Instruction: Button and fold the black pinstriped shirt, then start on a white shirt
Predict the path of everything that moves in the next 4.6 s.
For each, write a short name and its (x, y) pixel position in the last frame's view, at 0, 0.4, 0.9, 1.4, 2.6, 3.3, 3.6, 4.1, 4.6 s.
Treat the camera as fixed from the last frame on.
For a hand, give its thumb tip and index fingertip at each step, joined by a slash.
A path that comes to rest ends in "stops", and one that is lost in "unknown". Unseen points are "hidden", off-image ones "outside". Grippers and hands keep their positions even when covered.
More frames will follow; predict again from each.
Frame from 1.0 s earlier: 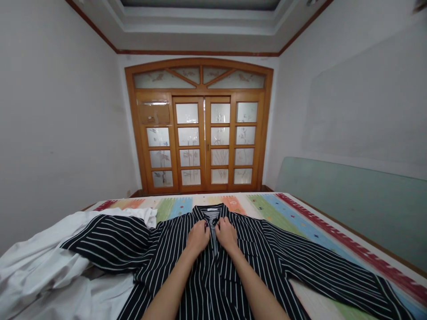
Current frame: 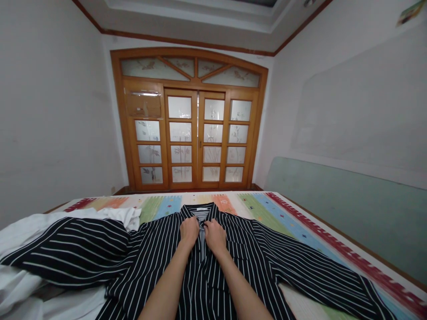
black pinstriped shirt: (202, 265) (202, 264) (203, 265) (203, 269) (203, 275) stops
left hand: (195, 220)/(196, 221) (194, 219)/(195, 220) (195, 219)/(198, 220) (198, 219)/(199, 219) (199, 222)/(200, 220) (201, 224)/(206, 216) (199, 222)/(205, 217) (202, 222)/(202, 220) (201, 221)/(199, 222)
right hand: (206, 226)/(204, 226) (207, 224)/(205, 225) (210, 223)/(204, 221) (211, 218)/(206, 216) (203, 222)/(200, 223) (205, 222)/(202, 222) (206, 219)/(201, 223) (205, 223)/(203, 223) (204, 223)/(202, 223)

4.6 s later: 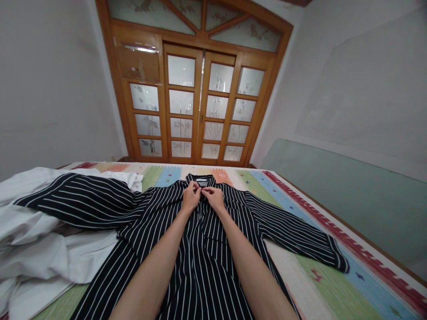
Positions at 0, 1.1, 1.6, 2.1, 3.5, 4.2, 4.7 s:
left hand: (200, 189)/(198, 189) (196, 190)/(195, 183) (192, 194)/(195, 192) (197, 196)/(199, 189) (192, 195)/(196, 194) (199, 194)/(198, 190) (193, 195)/(196, 191)

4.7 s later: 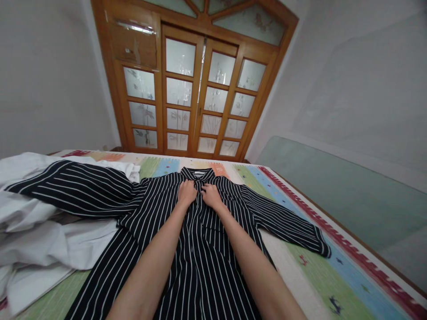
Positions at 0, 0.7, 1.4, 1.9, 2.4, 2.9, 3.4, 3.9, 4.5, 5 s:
left hand: (192, 187)/(194, 183) (192, 192)/(196, 189) (195, 192)/(197, 194) (196, 192)/(199, 194) (197, 192)/(198, 192) (196, 192)/(196, 191) (196, 192)/(196, 193) (200, 191)/(198, 193) (199, 192)/(199, 194) (197, 194)/(195, 194)

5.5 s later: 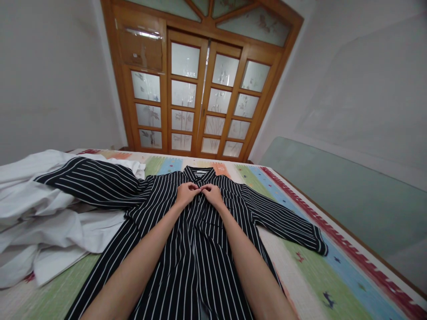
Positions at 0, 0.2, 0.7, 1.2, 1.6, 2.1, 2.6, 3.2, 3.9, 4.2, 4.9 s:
left hand: (200, 190)/(199, 190) (199, 190)/(200, 190) (197, 189)/(199, 190) (196, 190)/(199, 191) (199, 189)/(200, 190) (198, 189)/(199, 190) (196, 188)/(198, 190) (196, 188)/(198, 190) (194, 191)/(198, 191) (193, 192)/(195, 189) (194, 202)/(197, 198)

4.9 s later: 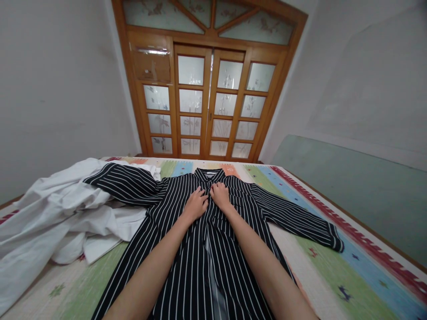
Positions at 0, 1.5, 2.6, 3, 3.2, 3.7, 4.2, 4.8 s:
left hand: (206, 201)/(209, 197) (208, 202)/(210, 206) (210, 198)/(212, 201) stops
right hand: (212, 189)/(211, 189) (211, 193)/(214, 202) (214, 194)/(214, 199) (215, 194)/(215, 200) (214, 196)/(213, 199) (212, 199)/(212, 200) stops

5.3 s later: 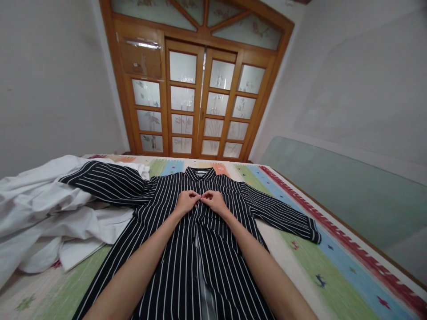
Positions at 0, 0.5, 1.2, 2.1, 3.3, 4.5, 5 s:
black pinstriped shirt: (198, 225) (198, 225) (198, 224) (198, 225) (198, 213) (199, 216) (198, 216)
left hand: (200, 196)/(201, 199) (200, 196)/(199, 199) (199, 197)/(198, 199) (196, 202)/(203, 199) (198, 191)/(204, 189) (201, 196)/(206, 194) (197, 193)/(198, 194)
right hand: (200, 199)/(201, 199) (200, 199)/(201, 199) (201, 197)/(200, 199) (202, 194)/(199, 189) (199, 181)/(201, 176) (197, 185)/(195, 181) (198, 182)/(195, 178)

